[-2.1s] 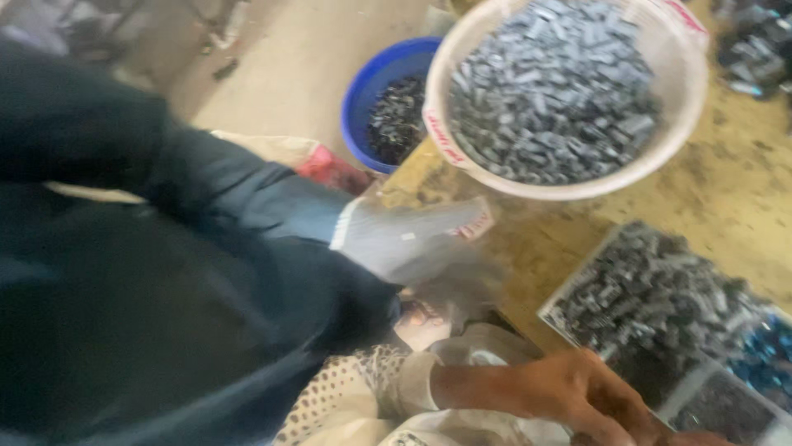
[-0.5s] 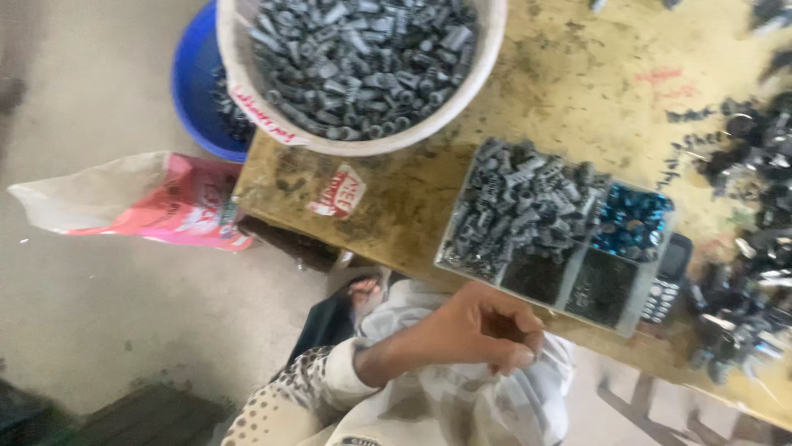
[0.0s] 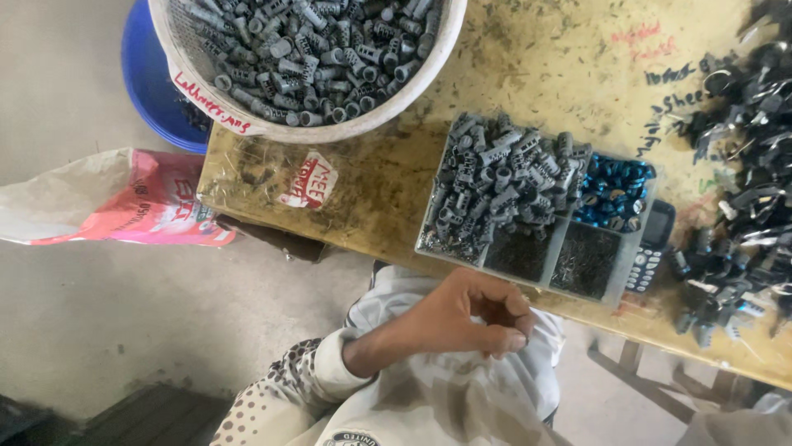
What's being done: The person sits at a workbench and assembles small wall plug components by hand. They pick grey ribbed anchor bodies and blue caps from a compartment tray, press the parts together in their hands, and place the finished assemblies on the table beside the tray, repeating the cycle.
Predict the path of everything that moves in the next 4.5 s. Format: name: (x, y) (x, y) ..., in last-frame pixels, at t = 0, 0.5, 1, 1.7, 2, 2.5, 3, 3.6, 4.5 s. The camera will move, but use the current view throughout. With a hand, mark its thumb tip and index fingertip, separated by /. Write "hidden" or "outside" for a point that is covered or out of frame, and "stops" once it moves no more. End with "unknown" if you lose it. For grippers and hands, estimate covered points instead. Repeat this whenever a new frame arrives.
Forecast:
grey ribbed cylinder body: hidden hidden hidden hidden hidden hidden (546, 249) (516, 292) (502, 315)
left hand: (518, 343)/(524, 336) (490, 345)/(494, 340) (480, 344)/(482, 338) (439, 319)/(446, 312) (430, 293)/(439, 291) (455, 298)/(458, 291) (497, 313)/(501, 310) (504, 307)/(504, 307) (509, 326)/(521, 308)
right hand: (569, 313)/(575, 300) (578, 345)/(585, 334) unknown

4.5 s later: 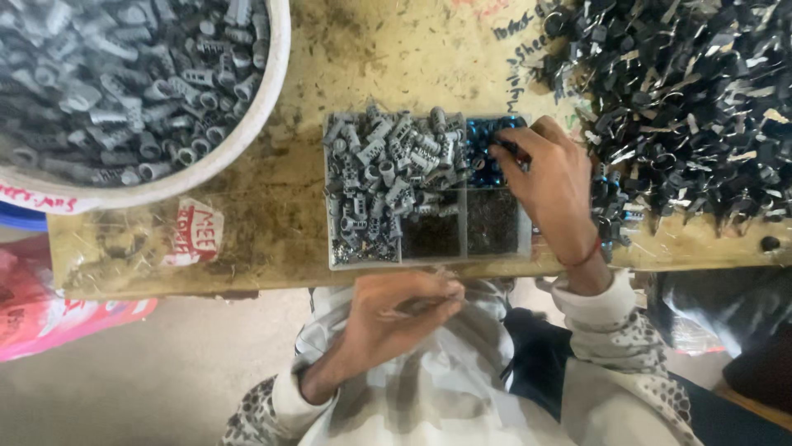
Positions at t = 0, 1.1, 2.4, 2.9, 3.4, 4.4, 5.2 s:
bunch of keys with blue-capped cylinders: (613, 208) (613, 208) (592, 211) (525, 298) (510, 309) (598, 220) (598, 220)
grey ribbed cylinder body: (439, 295) (442, 280) (420, 295) (469, 291) hidden hidden hidden
blue cap: hidden (454, 278) (432, 292) (477, 291) hidden hidden hidden
left hand: (449, 303)/(453, 283) (427, 304)/(434, 289) (423, 299)/(427, 280) (463, 299)/(473, 272) (467, 315)/(473, 290) (334, 267)/(340, 253) (286, 237)/(288, 230)
right hand: (502, 147)/(507, 133) (465, 293)/(449, 269) (606, 224)/(622, 216) (536, 287)/(543, 261) (487, 316)/(483, 280) (444, 268)/(449, 258) (416, 252)/(402, 220)

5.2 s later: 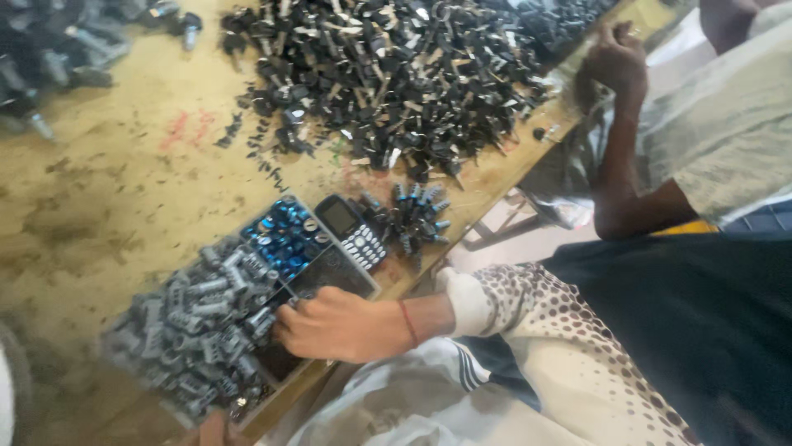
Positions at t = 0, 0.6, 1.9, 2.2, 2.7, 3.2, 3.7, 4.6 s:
left hand: (219, 411)/(217, 402) (289, 404)/(284, 385) (317, 348)/(310, 332) (323, 345)/(314, 330) (327, 356)/(314, 340) (349, 365)/(346, 358) (357, 367)/(353, 359) (348, 356)/(347, 346)
right hand: (315, 344)/(281, 331) (328, 343)/(311, 327) (340, 316)/(340, 321) (337, 322)/(336, 334) (336, 337)/(334, 332) (366, 275)/(360, 266) (369, 263)/(360, 257) (366, 344)/(364, 335)

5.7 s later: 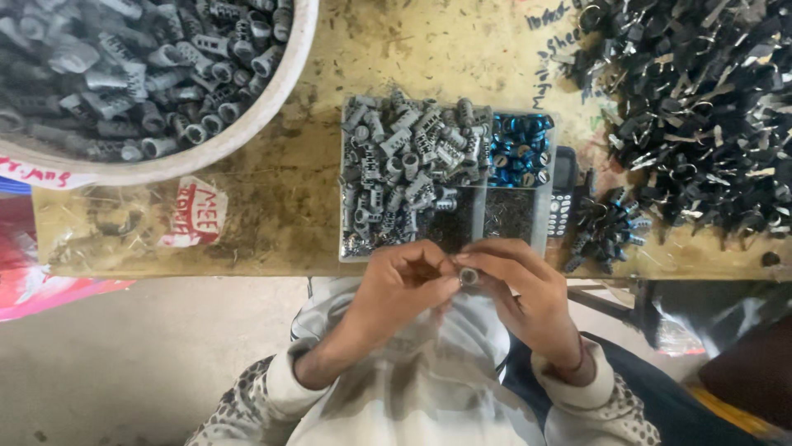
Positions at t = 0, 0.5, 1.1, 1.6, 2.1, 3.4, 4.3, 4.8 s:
bunch of keys with blue-capped cylinders: (606, 229) (606, 229) (606, 229) (606, 229) (606, 229) (606, 229) (593, 223) (590, 215)
grey ribbed cylinder body: (469, 276) (456, 279) (462, 289) (462, 290) (465, 291) (461, 296) (454, 303) (454, 306)
left hand: (453, 283)/(449, 283) (450, 290)/(442, 287) (450, 295)/(447, 292) (453, 297)/(454, 276) (457, 307)/(474, 291) (462, 310)/(469, 274) (461, 303)/(469, 286) (460, 307)/(469, 289)
right hand: (476, 279)/(469, 255) (485, 278)/(464, 267) (488, 295)/(467, 278) (473, 288)/(470, 251) (544, 213)/(536, 207) (467, 302)/(473, 273) (580, 234)/(580, 218) (576, 238)/(579, 222)

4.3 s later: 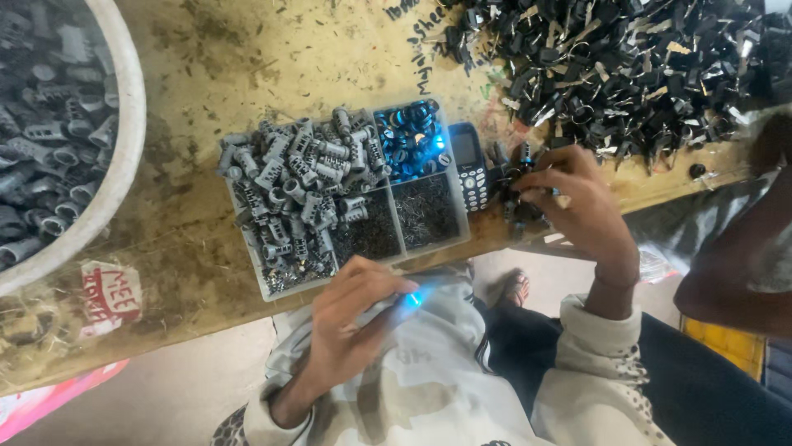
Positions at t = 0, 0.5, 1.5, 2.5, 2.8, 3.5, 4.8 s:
bunch of keys with blue-capped cylinders: (520, 186) (517, 178) (574, 178) (572, 245) (543, 155) stops
left hand: (412, 303)/(412, 284) (412, 306)/(412, 288) (418, 315)/(419, 291) (444, 302)/(437, 244) (377, 295)/(372, 261) (278, 300)/(291, 273) (390, 285)/(396, 268)
right hand: (518, 198)/(514, 182) (517, 203)/(515, 186) (633, 163)/(639, 157) (562, 227)/(543, 181) (628, 127)/(623, 97) (406, 259)/(380, 231) (414, 282)/(408, 284)

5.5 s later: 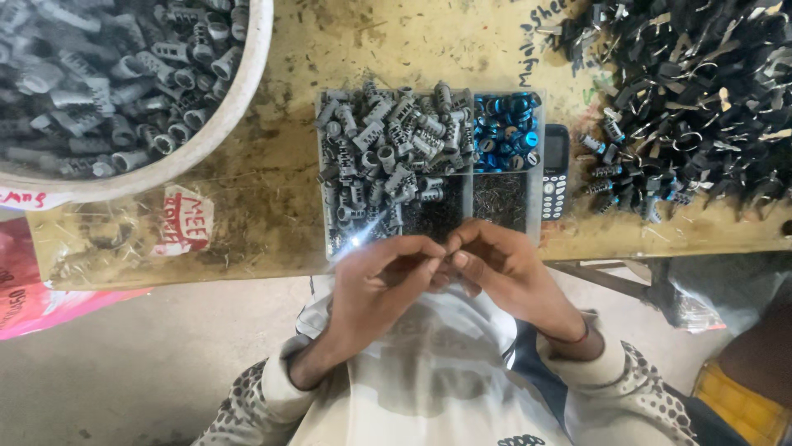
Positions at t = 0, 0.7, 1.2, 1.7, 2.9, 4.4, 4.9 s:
left hand: (430, 265)/(435, 249) (432, 263)/(440, 248) (424, 264)/(431, 250) (433, 268)/(433, 252) (447, 264)/(452, 254) (443, 285)/(445, 284) (454, 283)/(458, 276)
right hand: (457, 260)/(448, 254) (456, 261)/(444, 258) (456, 259)/(447, 244) (454, 267)/(458, 246) (477, 261)/(477, 252) (465, 227)/(467, 212) (450, 204)/(460, 190)

